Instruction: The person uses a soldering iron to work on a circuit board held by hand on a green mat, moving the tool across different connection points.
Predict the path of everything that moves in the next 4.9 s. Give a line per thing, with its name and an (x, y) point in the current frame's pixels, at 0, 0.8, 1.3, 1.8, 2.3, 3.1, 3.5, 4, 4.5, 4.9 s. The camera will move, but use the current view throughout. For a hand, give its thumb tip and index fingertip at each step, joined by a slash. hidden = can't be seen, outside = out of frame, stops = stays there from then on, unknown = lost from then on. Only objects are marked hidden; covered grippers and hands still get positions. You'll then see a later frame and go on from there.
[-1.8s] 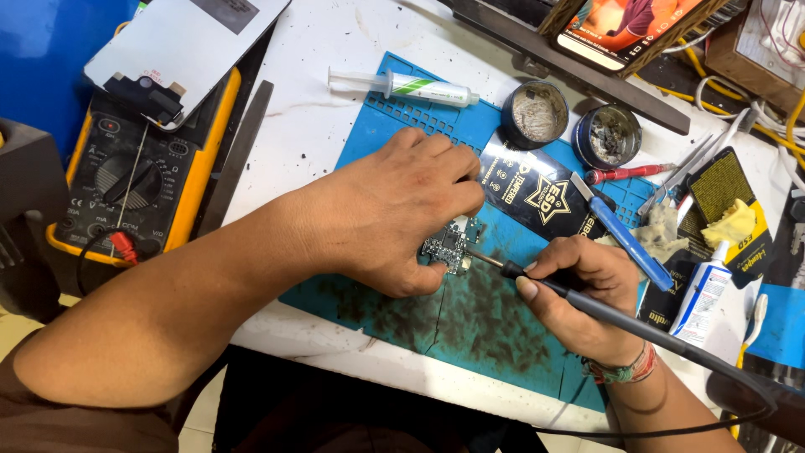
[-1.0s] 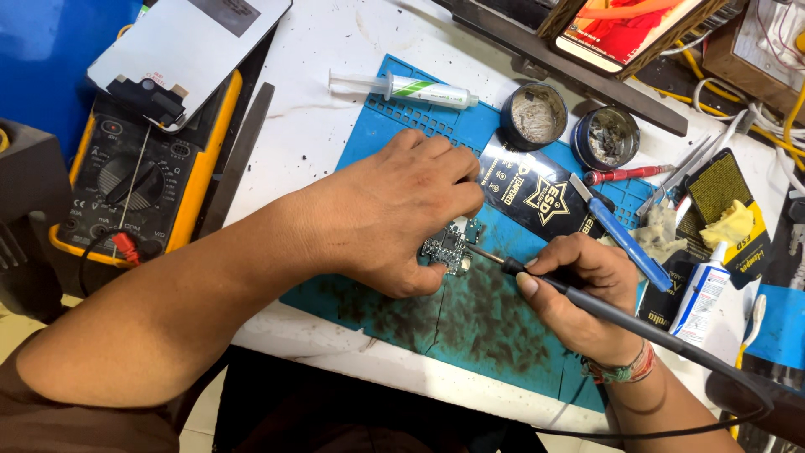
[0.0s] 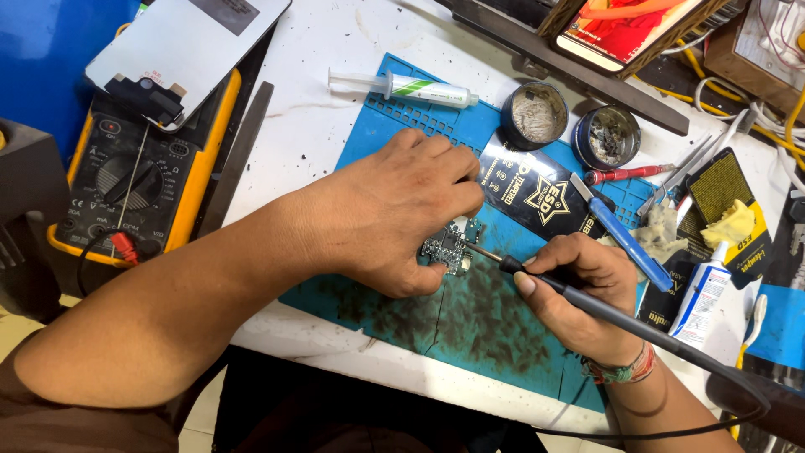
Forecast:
left hand: (430, 273)/(449, 214) (432, 273)/(450, 215) (420, 276)/(447, 213) (419, 275)/(446, 214) (418, 276)/(446, 214) (423, 275)/(448, 216) (430, 277)/(453, 218) (436, 279)/(462, 217) stops
right hand: (524, 279)/(535, 273) (529, 276)/(541, 272) (534, 288)/(546, 285) (526, 286)/(541, 285) (528, 286)/(540, 282) (529, 286)/(541, 283) stops

